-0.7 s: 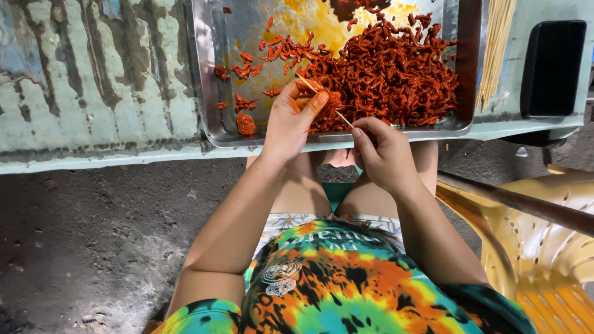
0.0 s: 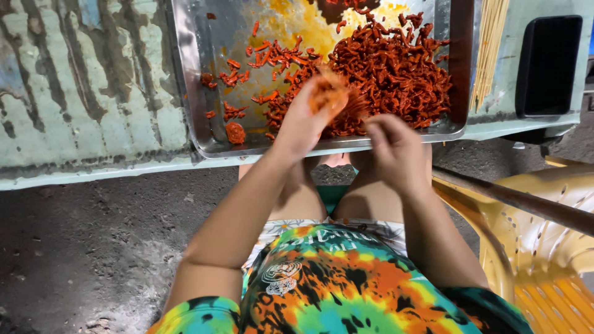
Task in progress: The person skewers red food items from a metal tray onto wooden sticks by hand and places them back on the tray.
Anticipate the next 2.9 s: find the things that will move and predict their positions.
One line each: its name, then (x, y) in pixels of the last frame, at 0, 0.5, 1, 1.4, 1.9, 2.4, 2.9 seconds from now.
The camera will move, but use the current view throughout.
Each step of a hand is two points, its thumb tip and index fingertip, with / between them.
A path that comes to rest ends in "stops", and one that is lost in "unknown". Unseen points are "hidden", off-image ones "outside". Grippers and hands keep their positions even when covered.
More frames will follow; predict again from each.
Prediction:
wooden skewer threaded with red food: (349, 104) (432, 83) (418, 83) (375, 91) (366, 98) (373, 93) (382, 98)
handful of red food pieces: (368, 54) (383, 73) (317, 74) (294, 56) (293, 71) stops
left hand: (342, 98)/(340, 84) (377, 104)/(383, 46) (308, 91)/(310, 58) (296, 81)/(294, 34) (263, 104)/(278, 84) (298, 113)/(306, 101) (329, 102)/(334, 98)
right hand: (365, 118)/(363, 113) (438, 103)/(433, 103) (425, 108)/(420, 108) (392, 118)/(393, 112) (387, 125)/(389, 116) (392, 119)/(394, 111) (401, 123)/(403, 115)

